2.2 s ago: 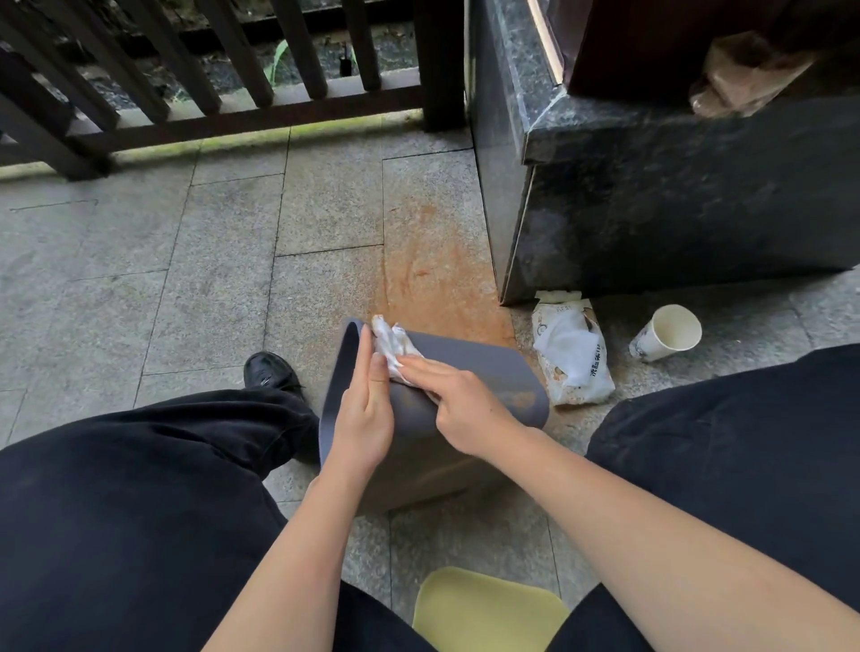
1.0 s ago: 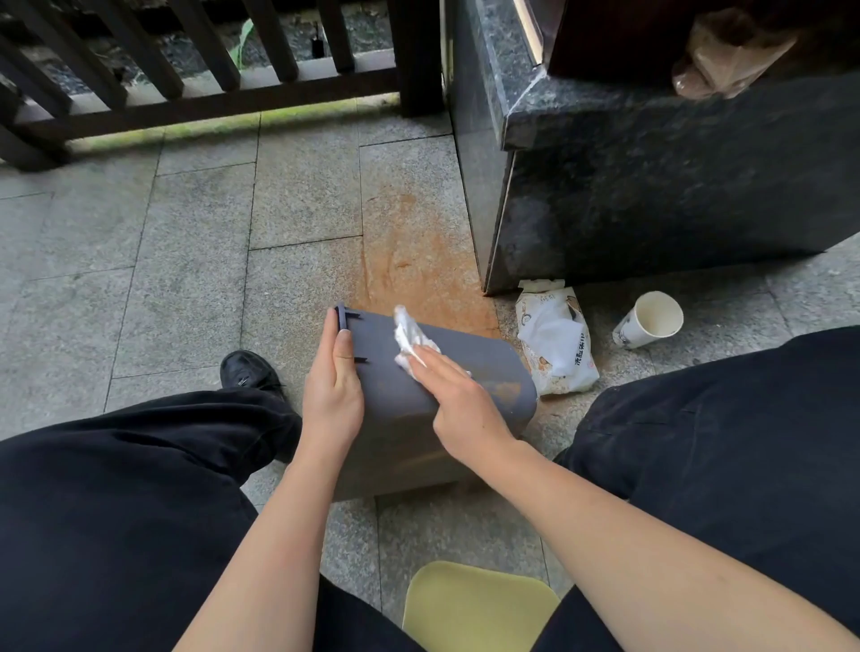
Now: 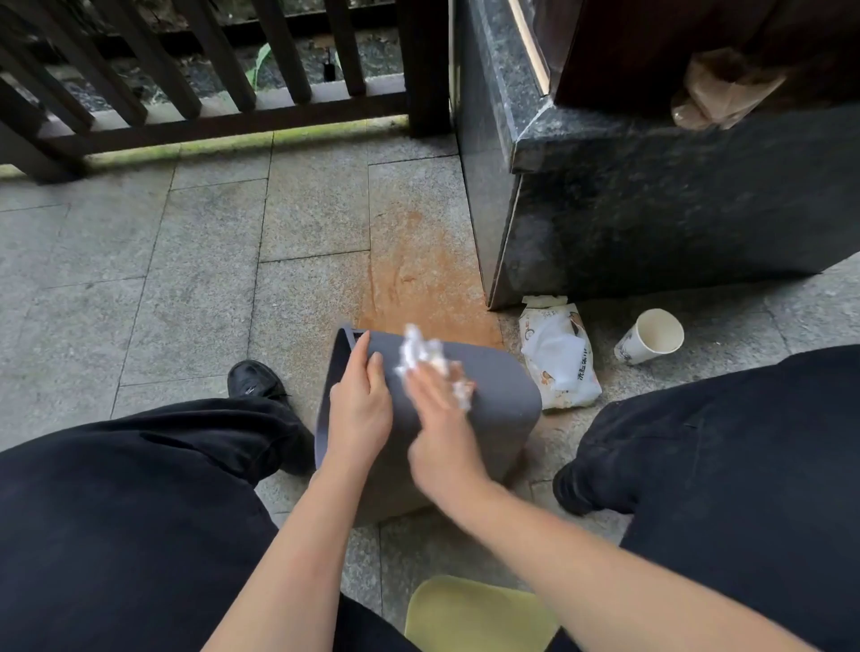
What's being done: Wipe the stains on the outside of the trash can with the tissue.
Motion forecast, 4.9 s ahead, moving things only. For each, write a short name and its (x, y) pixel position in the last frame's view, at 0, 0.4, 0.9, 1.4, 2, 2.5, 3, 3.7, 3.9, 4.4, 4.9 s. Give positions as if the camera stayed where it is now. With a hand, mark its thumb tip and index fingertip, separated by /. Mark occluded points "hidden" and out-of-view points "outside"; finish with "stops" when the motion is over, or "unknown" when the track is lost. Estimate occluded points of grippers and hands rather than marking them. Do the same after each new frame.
gray plastic trash can: (430, 417) (421, 431) (417, 413) (443, 460) (425, 457) (474, 450) (431, 441) (425, 417) (423, 410) (417, 424) (413, 432)
crumpled white tissue: (427, 360) (495, 354) (383, 352) (469, 353) (384, 370) (436, 373) (489, 368) (503, 375) (498, 374) (459, 361) (394, 348)
left hand: (375, 355)/(366, 333) (343, 356)/(339, 338) (351, 340)/(331, 325) (371, 375)/(356, 348) (360, 361)/(331, 343) (392, 405)/(364, 363) (366, 382)/(358, 348) unknown
right hand: (431, 428)/(407, 363) (495, 423)/(480, 358) (393, 418)/(371, 366) (479, 408)/(454, 363) (413, 431)/(372, 381) (451, 432)/(421, 380) (499, 415)/(480, 370) (502, 411)/(500, 368) (486, 415)/(482, 364) (472, 422)/(442, 366) (428, 403)/(392, 359)

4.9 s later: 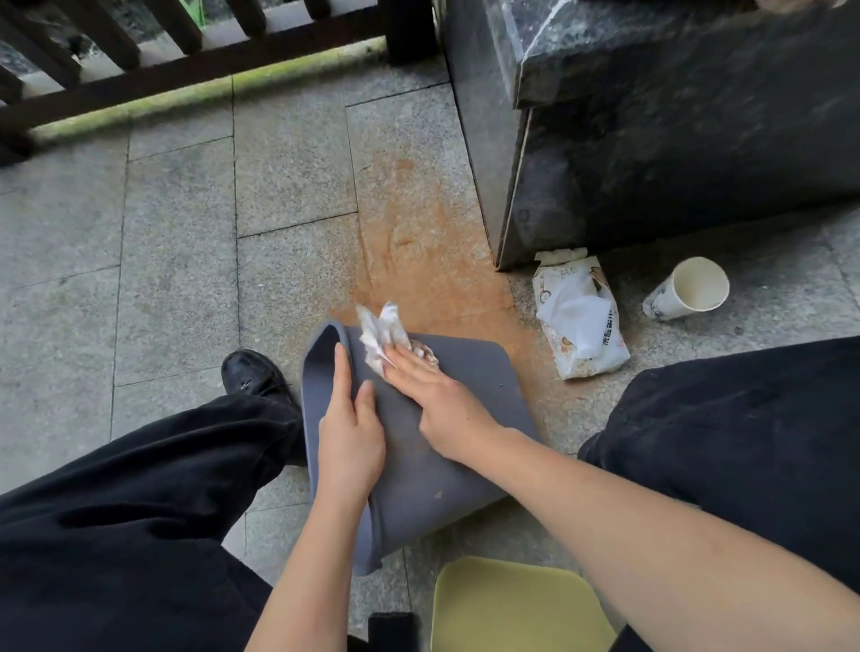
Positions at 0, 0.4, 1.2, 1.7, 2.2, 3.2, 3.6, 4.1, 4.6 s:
gray plastic trash can: (419, 438) (412, 434) (427, 431) (435, 429) (436, 425) (429, 419) (426, 418) (423, 437) (430, 450)
crumpled white tissue: (390, 339) (501, 349) (524, 322) (481, 392) (506, 385) (499, 356) (412, 376) (531, 413) (529, 431)
left hand: (363, 383)/(338, 343) (328, 378)/(306, 346) (341, 388)/(314, 362) (399, 403)/(375, 371) (385, 405)/(362, 360) (372, 386)/(344, 347) (371, 380)/(353, 337) (436, 430)/(392, 377) (432, 478)/(398, 425)
right hand: (434, 399)/(388, 352) (501, 396)/(478, 354) (538, 328)/(515, 311) (515, 420)/(484, 376) (530, 383)/(518, 382) (513, 400)/(500, 349) (461, 441)/(424, 378) (523, 415)/(523, 404) (528, 430)/(523, 422)

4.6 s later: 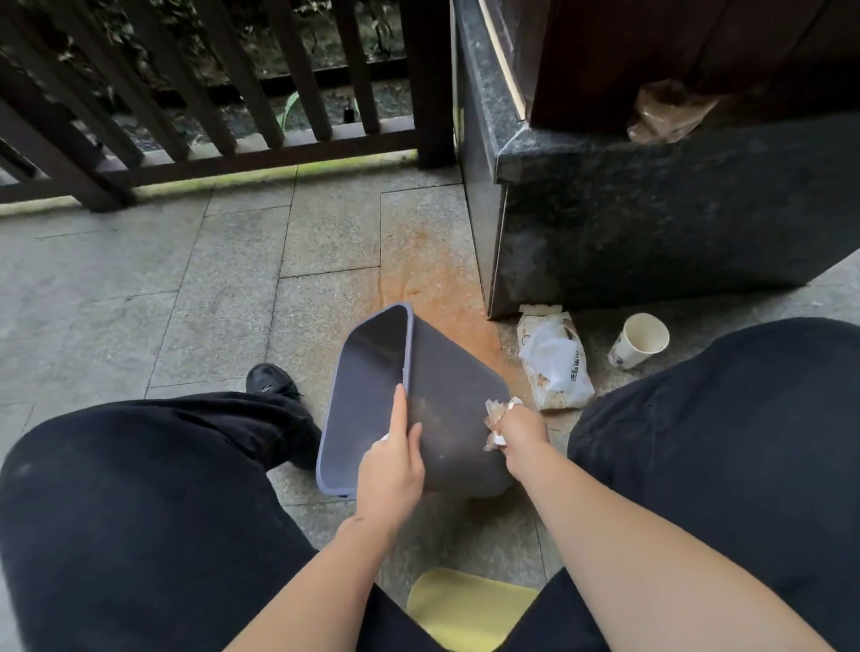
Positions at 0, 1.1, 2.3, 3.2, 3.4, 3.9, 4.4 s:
gray plastic trash can: (419, 406) (421, 400) (426, 375) (433, 395) (437, 407) (436, 409) (431, 419)
crumpled white tissue: (500, 421) (448, 363) (392, 352) (404, 365) (459, 381) (464, 373) (501, 372)
left hand: (418, 429)/(397, 384) (372, 356)/(373, 348) (383, 337)/(377, 315) (378, 347)/(381, 339) (375, 373)/(376, 360) (372, 372)/(372, 362) (365, 374)/(364, 368)
right hand: (498, 416)/(496, 416) (451, 380)/(437, 359) (418, 404)/(381, 368) (423, 422)/(398, 367) (471, 427)/(453, 378) (461, 411)/(446, 377) (507, 401)/(496, 378)

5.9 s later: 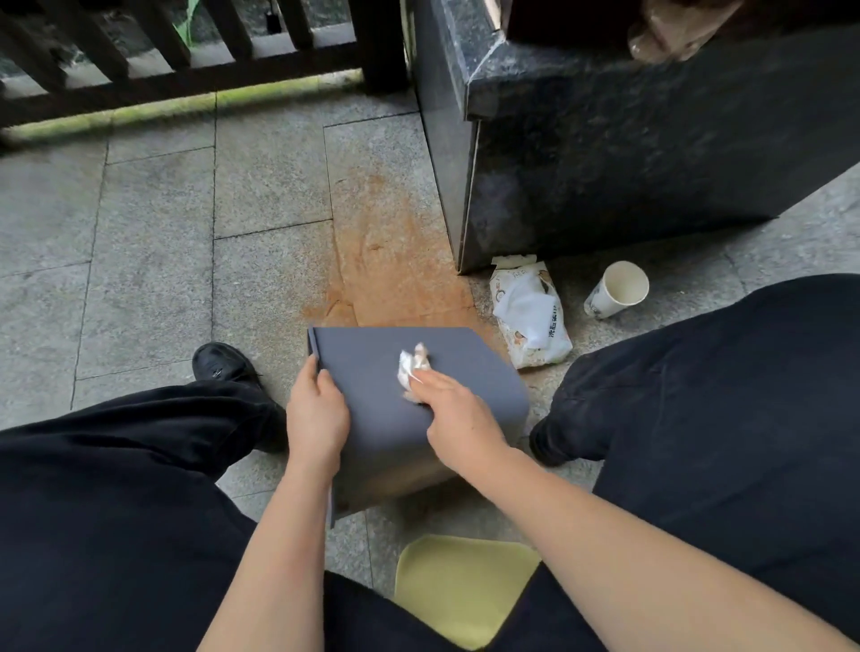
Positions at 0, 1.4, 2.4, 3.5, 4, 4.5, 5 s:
gray plastic trash can: (410, 410) (398, 413) (401, 380) (417, 366) (409, 395) (408, 381) (421, 386)
crumpled white tissue: (414, 368) (367, 348) (454, 310) (531, 347) (415, 368) (397, 354) (453, 348)
left hand: (320, 370)/(313, 353) (341, 335)/(324, 305) (332, 319)/(321, 296) (350, 328)/(316, 293) (337, 331)/(310, 309) (371, 317)/(363, 289) (333, 333)/(315, 307)
right hand: (448, 418)/(402, 368) (371, 368)/(357, 328) (465, 354)/(456, 302) (543, 352)/(535, 347) (430, 400)/(405, 356) (419, 402)/(385, 341) (480, 406)/(467, 339)

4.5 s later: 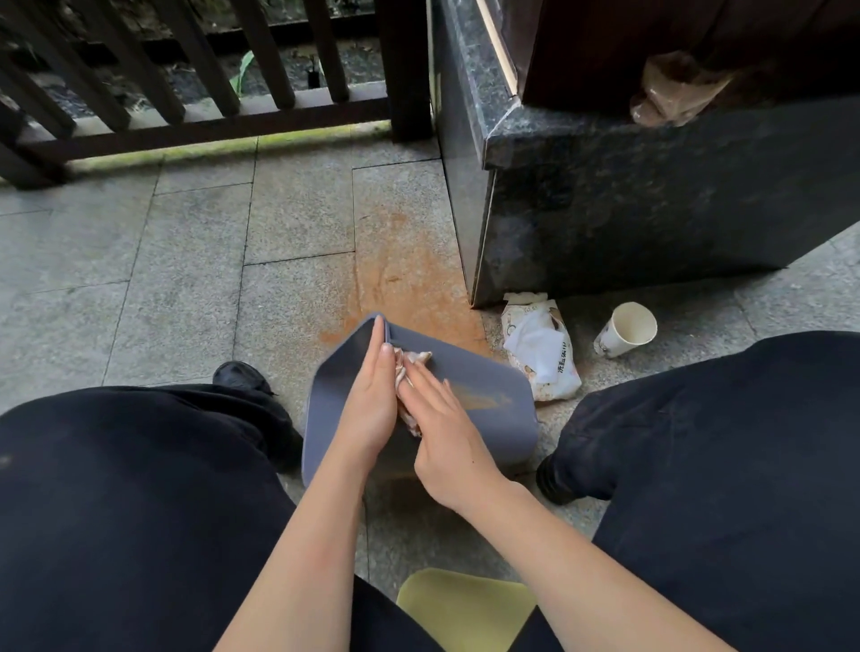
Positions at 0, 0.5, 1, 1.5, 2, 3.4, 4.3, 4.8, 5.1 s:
gray plastic trash can: (419, 403) (431, 411) (434, 401) (430, 408) (429, 399) (440, 398) (412, 425) (405, 432) (410, 427)
crumpled white tissue: (410, 376) (463, 375) (478, 351) (485, 351) (391, 351) (465, 333) (474, 360) (487, 407) (503, 408)
left hand: (388, 340)/(382, 315) (351, 355)/(336, 330) (387, 368)/(362, 332) (360, 366)/(341, 331) (364, 349)/(354, 324) (368, 354)/(360, 334) (329, 361)/(319, 349) (309, 372)/(297, 363) (329, 358)/(307, 358)
right hand: (428, 424)/(399, 363) (487, 433)/(477, 368) (490, 409)/(469, 338) (512, 389)/(496, 343) (415, 411)/(372, 355) (491, 385)/(455, 335) (497, 409)/(465, 357) (480, 432)/(490, 406) (512, 412)/(498, 409)

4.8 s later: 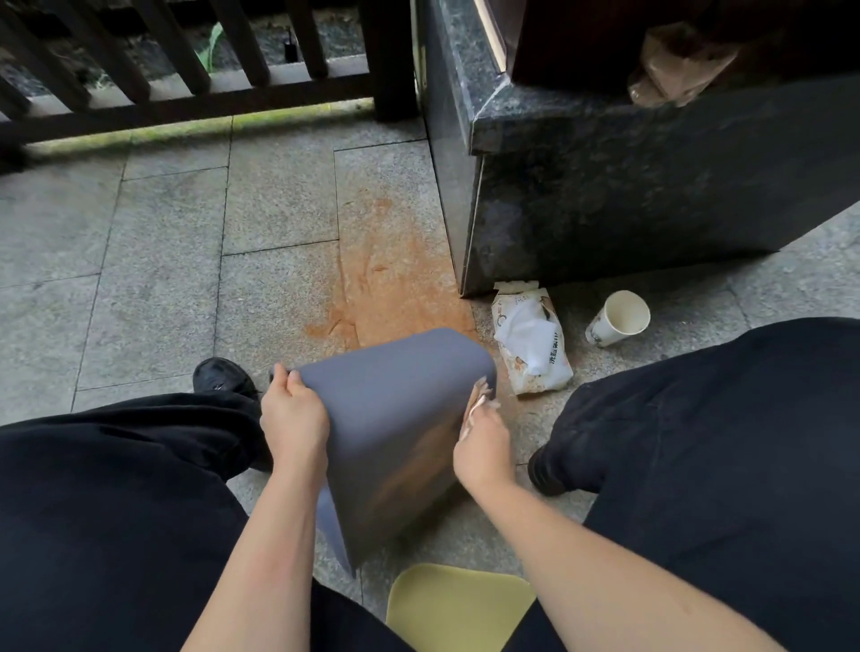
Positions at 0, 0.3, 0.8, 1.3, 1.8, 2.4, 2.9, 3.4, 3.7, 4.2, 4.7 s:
gray plastic trash can: (392, 433) (398, 429) (406, 416) (407, 430) (401, 421) (392, 434) (403, 440) (401, 438) (404, 447) (402, 429) (394, 420)
crumpled white tissue: (477, 405) (494, 406) (494, 379) (478, 357) (366, 374) (412, 347) (497, 399) (494, 406) (454, 402) (409, 366) (424, 355)
left hand: (289, 375)/(277, 364) (310, 360)/(287, 359) (340, 363)/(329, 335) (353, 373)/(348, 349) (335, 361)/(333, 342) (335, 364)/(326, 347) (381, 372)/(310, 345) (390, 373)/(353, 329) (400, 377)/(363, 331) (397, 377)/(374, 342) (380, 391)/(353, 347)
right hand: (470, 431)/(480, 403) (503, 410)/(489, 407) (495, 386)/(479, 371) (488, 398)/(484, 336) (410, 419)/(374, 369) (449, 391)/(419, 332) (500, 416)/(489, 392) (503, 415)/(481, 393) (452, 398)/(431, 386) (419, 409)/(397, 364) (442, 402)/(410, 347)

